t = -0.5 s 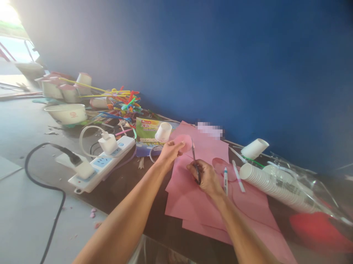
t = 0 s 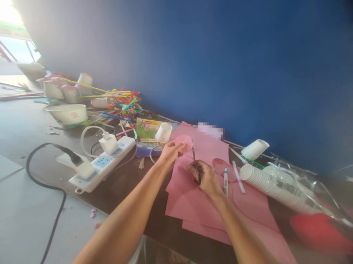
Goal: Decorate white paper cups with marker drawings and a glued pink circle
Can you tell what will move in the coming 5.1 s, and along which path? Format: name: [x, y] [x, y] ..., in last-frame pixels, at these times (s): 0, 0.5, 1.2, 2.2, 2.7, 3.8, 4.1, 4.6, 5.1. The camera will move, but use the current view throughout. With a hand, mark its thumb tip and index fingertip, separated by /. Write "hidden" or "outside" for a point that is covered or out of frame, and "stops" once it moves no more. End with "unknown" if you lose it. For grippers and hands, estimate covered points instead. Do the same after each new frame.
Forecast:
left hand: [187, 142]/[185, 144] [187, 142]/[185, 143] [189, 147]/[191, 147] [188, 150]/[189, 149] [187, 150]/[188, 149] [185, 145]/[182, 144] stops
right hand: [187, 167]/[189, 168] [186, 167]/[189, 169] [193, 163]/[196, 170] [192, 165]/[196, 172] [192, 166]/[196, 171] [189, 167]/[192, 170] [187, 170]/[191, 173] stops

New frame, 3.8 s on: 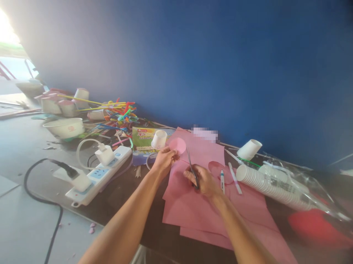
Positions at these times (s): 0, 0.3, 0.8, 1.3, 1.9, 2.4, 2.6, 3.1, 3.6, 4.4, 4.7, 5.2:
black-handled scissors: [192, 168] [189, 170] [189, 170] [188, 169] [188, 169] [189, 169] [189, 170] [190, 170] [201, 162] [206, 161] [208, 159] [203, 153]
right hand: [184, 173]/[188, 176] [182, 176]/[187, 178] [182, 175]/[187, 178] [182, 176]/[187, 178] [182, 176]/[187, 179] [183, 176]/[187, 178] [183, 176]/[187, 178] [184, 178]/[189, 178] [201, 170]/[206, 159] [200, 164]/[208, 154] [204, 163]/[214, 153] [206, 157]/[203, 156]

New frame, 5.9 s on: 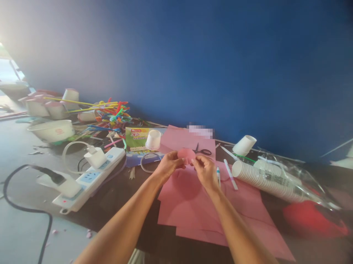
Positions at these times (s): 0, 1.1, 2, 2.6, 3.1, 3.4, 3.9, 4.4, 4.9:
pink paper circle: [186, 155] [184, 157] [188, 155] [187, 157] [188, 157] [190, 156] [191, 156] [191, 162] [185, 154]
left hand: [189, 159]/[188, 158] [188, 159]/[185, 166] [188, 160]/[186, 165] [189, 161]/[186, 165] [189, 161]/[187, 164] [188, 161]/[186, 165] [189, 161]/[187, 164] [182, 159]/[185, 161] [180, 157]/[184, 158]
right hand: [193, 159]/[192, 163] [190, 161]/[192, 169] [191, 160]/[194, 169] [190, 161]/[193, 169] [191, 161]/[193, 170] [192, 161]/[195, 170] [192, 161]/[194, 170] [193, 163]/[189, 162] [217, 149]/[216, 140]

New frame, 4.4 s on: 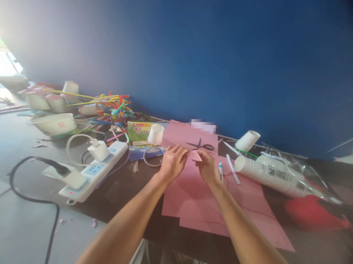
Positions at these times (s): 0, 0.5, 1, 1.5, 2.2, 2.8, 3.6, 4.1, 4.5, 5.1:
pink paper circle: [194, 155] [189, 147] [193, 150] [195, 148] [192, 151] [187, 150] [196, 149] stops
left hand: [185, 153]/[189, 155] [183, 151]/[187, 152] [188, 152]/[185, 159] [190, 151]/[187, 154] [191, 153]/[190, 153] [189, 151]/[187, 157] [193, 150]/[191, 158] [195, 153]/[193, 158] [195, 155]/[194, 158] [192, 152]/[190, 155]
right hand: [197, 157]/[192, 155] [221, 143]/[221, 134] [196, 153]/[194, 147] [198, 153]/[205, 163] [197, 153]/[198, 161] [201, 151]/[202, 140] [202, 152]/[208, 141] [196, 158]/[202, 143] [198, 157]/[202, 143] [201, 158]/[202, 144]

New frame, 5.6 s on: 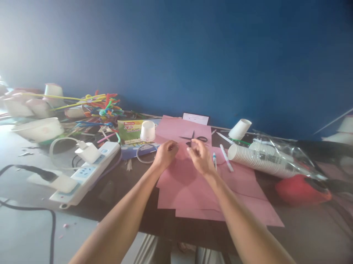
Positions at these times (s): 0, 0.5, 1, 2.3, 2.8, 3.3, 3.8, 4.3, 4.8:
pink paper circle: [181, 150] [171, 142] [172, 143] [181, 165] stops
white marker with teal band: [215, 161] [215, 161] [215, 161] [215, 161] [215, 161] [215, 160] [186, 145] [191, 157] [193, 158]
small white marker cap: hidden hidden hidden [199, 162] [220, 148] [217, 147] [213, 146] [209, 145] [207, 143]
left hand: [178, 146]/[178, 151] [166, 141]/[165, 135] [166, 142]/[166, 136] [179, 155]/[184, 157] [179, 154]/[183, 156] [177, 146]/[180, 147] [189, 154]/[192, 148] [192, 159]/[194, 163] [191, 159]/[194, 166]
right hand: [190, 149]/[191, 141] [190, 151]/[186, 148] [194, 146]/[190, 146] [201, 162]/[194, 159] [220, 154]/[217, 155] [213, 153]/[214, 150] [188, 145]/[190, 143] [209, 141]/[210, 141] [207, 141]/[208, 139]

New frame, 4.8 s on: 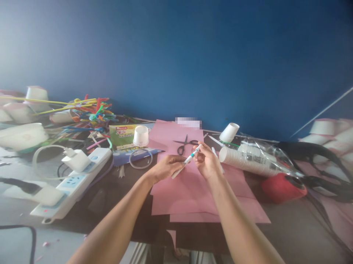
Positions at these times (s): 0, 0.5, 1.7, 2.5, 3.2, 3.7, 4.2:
pink paper circle: [175, 171] [175, 171] [175, 171] [175, 171] [175, 171] [175, 171] [169, 188]
white marker with teal band: [186, 162] [187, 156] [189, 154] [207, 181] stops
pink paper sheet: [176, 136] [176, 136] [176, 136] [176, 137] [170, 138] stops
left hand: [185, 164]/[187, 170] [185, 160]/[186, 166] [183, 153]/[182, 164] [170, 149]/[171, 158] [171, 148]/[171, 158] [167, 146]/[169, 154] [167, 147]/[168, 156]
right hand: [199, 145]/[200, 143] [195, 145]/[195, 144] [195, 144]/[191, 147] [193, 142]/[205, 138] [194, 143]/[201, 136] [183, 173]/[178, 165] [177, 178]/[179, 184]

